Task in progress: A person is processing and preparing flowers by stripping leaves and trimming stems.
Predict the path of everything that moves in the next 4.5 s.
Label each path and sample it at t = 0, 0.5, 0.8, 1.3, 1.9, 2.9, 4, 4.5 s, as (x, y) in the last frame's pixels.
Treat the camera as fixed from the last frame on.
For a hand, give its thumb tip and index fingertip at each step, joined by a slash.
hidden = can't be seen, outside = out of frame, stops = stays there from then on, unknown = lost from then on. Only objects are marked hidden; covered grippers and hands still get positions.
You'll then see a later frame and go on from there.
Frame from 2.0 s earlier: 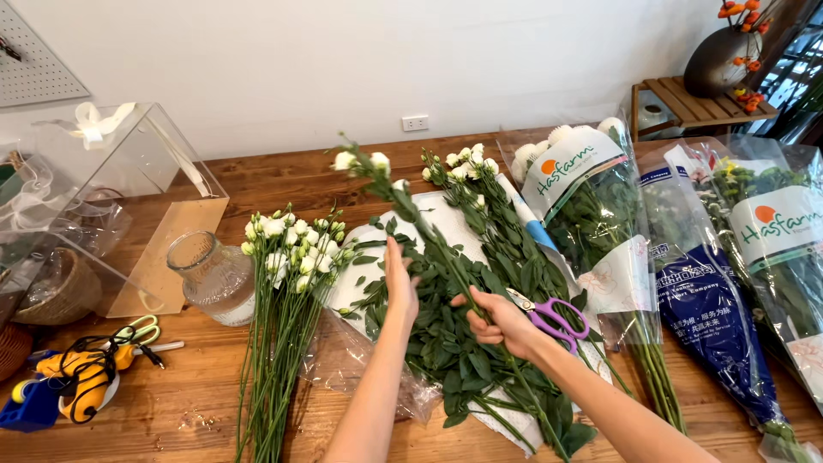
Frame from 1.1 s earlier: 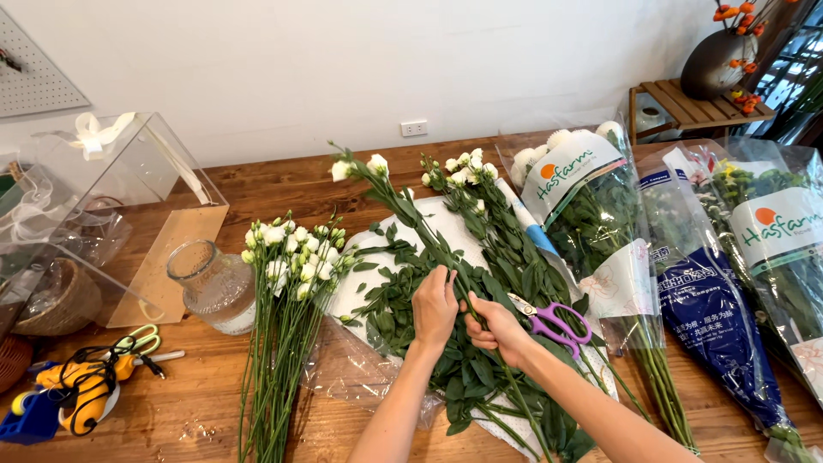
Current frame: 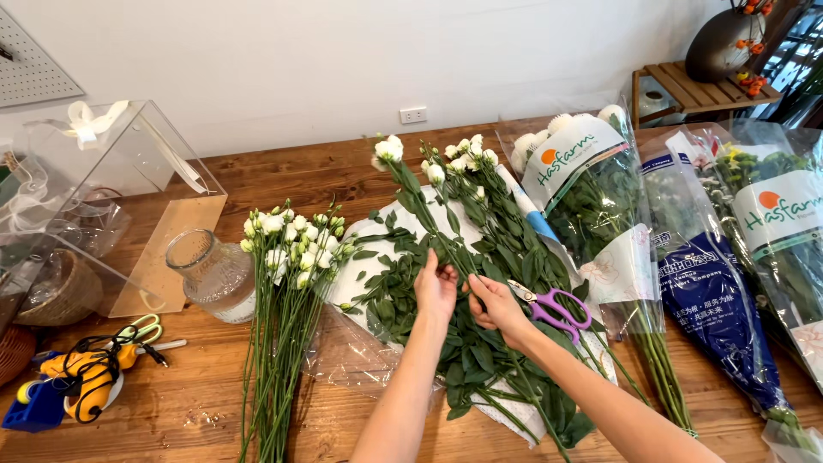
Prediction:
white lisianthus flower stem: (455, 255) (487, 251) (463, 253) (467, 254) (480, 239) (484, 243) (480, 254) (473, 259)
left hand: (431, 247)/(436, 262) (465, 266)/(443, 267) (499, 267)/(472, 247) (489, 271)/(479, 280) (481, 237)/(478, 230) (449, 232)/(442, 247) (438, 228)/(431, 230) (449, 229)/(440, 234)
right hand: (470, 274)/(461, 287) (491, 267)/(481, 275) (488, 280)/(475, 293) (485, 289)/(471, 280) (497, 260)/(470, 267) (490, 276)/(482, 275) (489, 280)/(489, 300) (489, 287)/(488, 300)

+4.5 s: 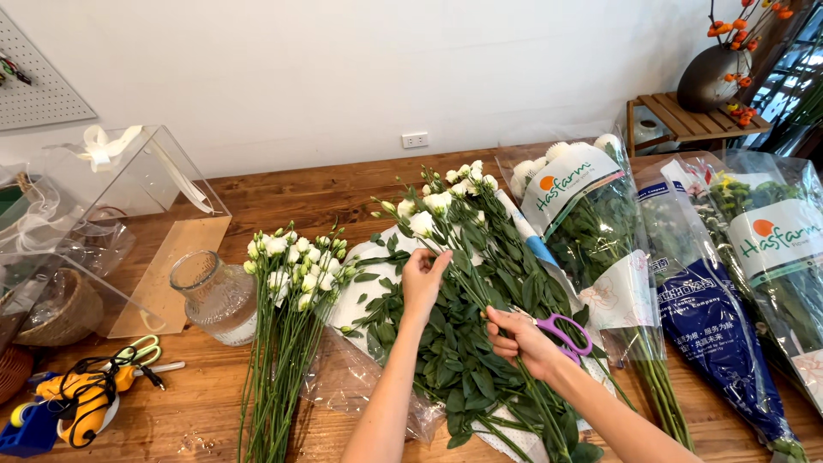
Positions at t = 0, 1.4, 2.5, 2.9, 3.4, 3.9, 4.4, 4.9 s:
white lisianthus flower stem: (473, 283) (474, 283) (484, 269) (480, 276) (477, 270) (489, 266) (491, 277) (488, 279)
left hand: (450, 253)/(441, 258) (475, 276)/(461, 293) (493, 286)/(482, 298) (483, 289)/(474, 295) (489, 261)/(447, 240) (497, 273)/(485, 282) (506, 294)/(496, 298) (473, 260)/(444, 238)
right hand: (489, 311)/(488, 324) (489, 299)/(474, 319) (491, 297)/(479, 293) (488, 295)/(479, 292) (489, 306)/(493, 297) (494, 298)/(490, 279) (495, 296)/(481, 289) (485, 304)/(472, 301)

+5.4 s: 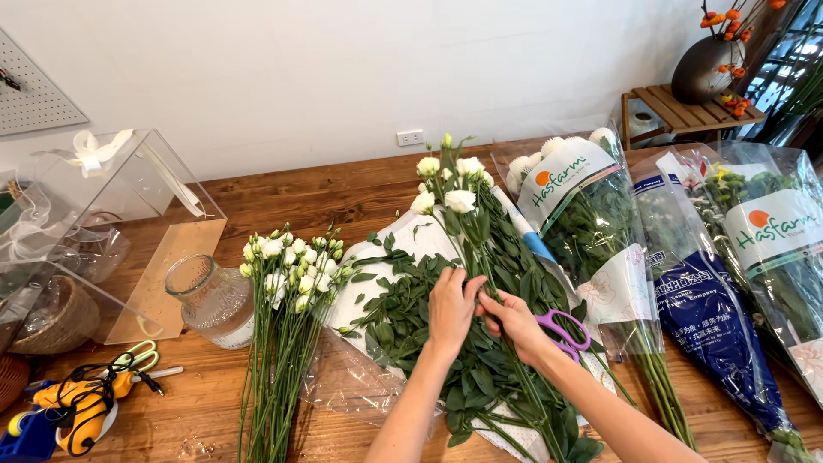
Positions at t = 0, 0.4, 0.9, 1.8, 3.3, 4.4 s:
white lisianthus flower stem: (485, 274) (488, 274) (485, 279) (479, 287) (482, 305) (477, 330)
left hand: (487, 279)/(471, 287) (482, 282)/(464, 269) (487, 289)/(471, 290) (456, 242)/(435, 240) (423, 280)/(433, 295) (451, 274)/(449, 276)
right hand: (482, 297)/(476, 301) (484, 292)/(479, 289) (483, 299)/(475, 298) (481, 314)/(473, 309) (458, 298)/(470, 292) (463, 309)/(471, 292)

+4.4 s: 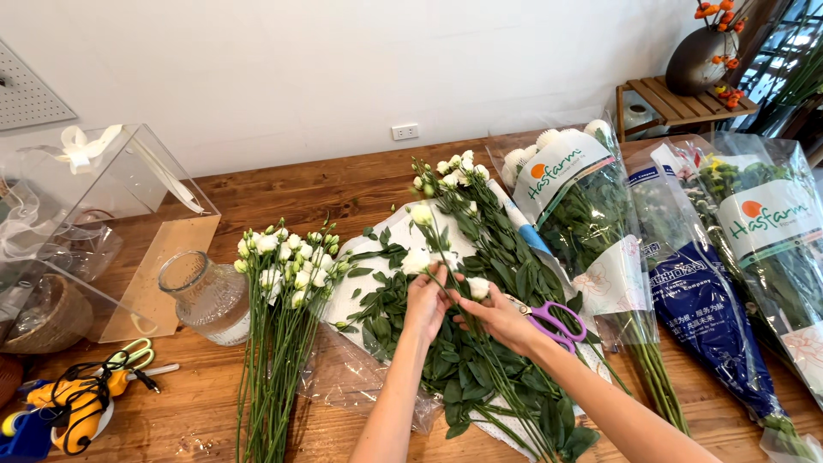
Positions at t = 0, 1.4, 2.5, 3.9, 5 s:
white lisianthus flower stem: (473, 322) (483, 312) (479, 314) (469, 351) (472, 349)
left hand: (447, 266)/(445, 268) (494, 309)/(467, 294) (470, 282)/(457, 291) (448, 284)/(441, 277) (457, 302)/(451, 313)
right hand: (459, 301)/(467, 284) (483, 309)/(482, 284) (464, 302)/(473, 295) (465, 317)/(465, 310) (461, 312)/(456, 310)

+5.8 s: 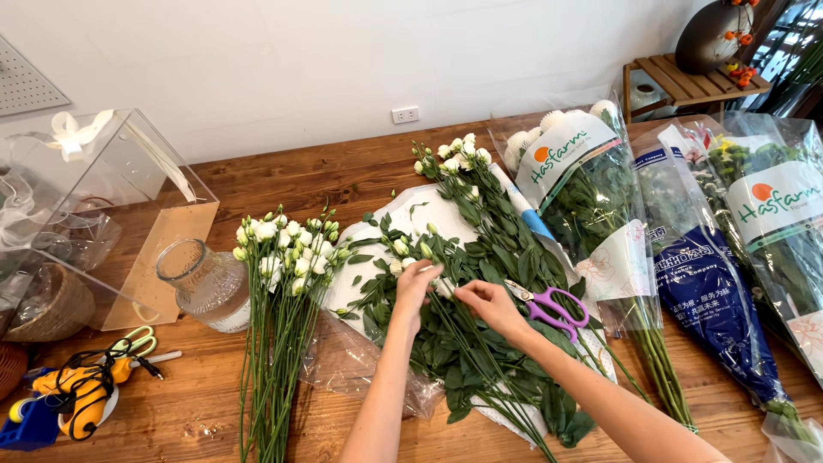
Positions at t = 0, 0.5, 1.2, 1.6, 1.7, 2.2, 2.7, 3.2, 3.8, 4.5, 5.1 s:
white lisianthus flower stem: (468, 332) (467, 330) (458, 326) (469, 316) (470, 312) (474, 305) stops
left hand: (442, 266)/(432, 263) (446, 257)/(448, 259) (431, 270)/(433, 265) (402, 263)/(399, 254) (410, 252)/(401, 245) (429, 251)/(416, 249) (439, 254)/(435, 269) (419, 255)/(409, 259) (442, 271)/(430, 253) (434, 274)/(435, 275) (398, 263)/(397, 256)
right hand: (458, 293)/(456, 298) (461, 284)/(461, 295) (442, 338)/(448, 319) (460, 306)/(450, 298) (460, 292)/(447, 292) (459, 296)/(449, 284) (448, 281)/(459, 271) (451, 281)/(465, 267) (449, 283)/(466, 283) (454, 291)/(463, 280) (448, 285)/(468, 272)

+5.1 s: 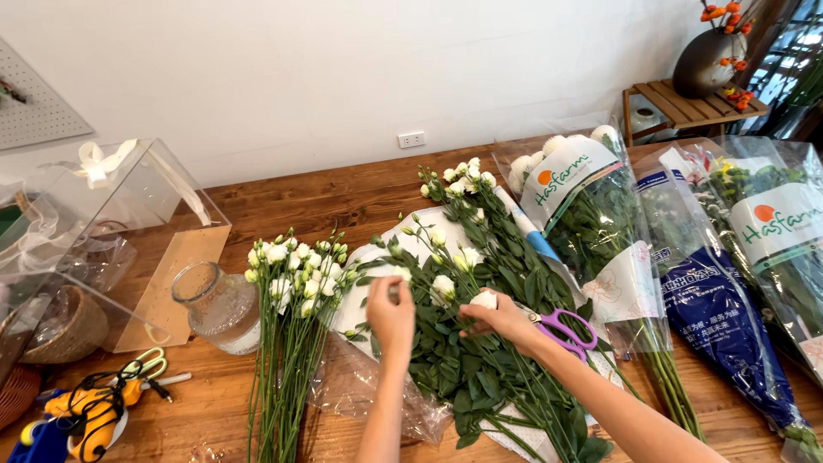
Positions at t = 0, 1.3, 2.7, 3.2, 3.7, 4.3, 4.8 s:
white lisianthus flower stem: (485, 324) (484, 339) (491, 331) (492, 333) (493, 332) (489, 336) (497, 310)
left hand: (405, 287)/(404, 280) (447, 278)/(432, 264) (420, 278)/(415, 266) (430, 280)/(426, 272) (400, 268)/(395, 246) (427, 270)/(418, 271) (511, 364)/(500, 347)
right hand: (455, 308)/(475, 295) (459, 298)/(455, 308) (464, 317)/(470, 306) (472, 314)/(480, 305) (462, 324)/(470, 313) (453, 321)/(461, 311) (464, 227)/(468, 237)

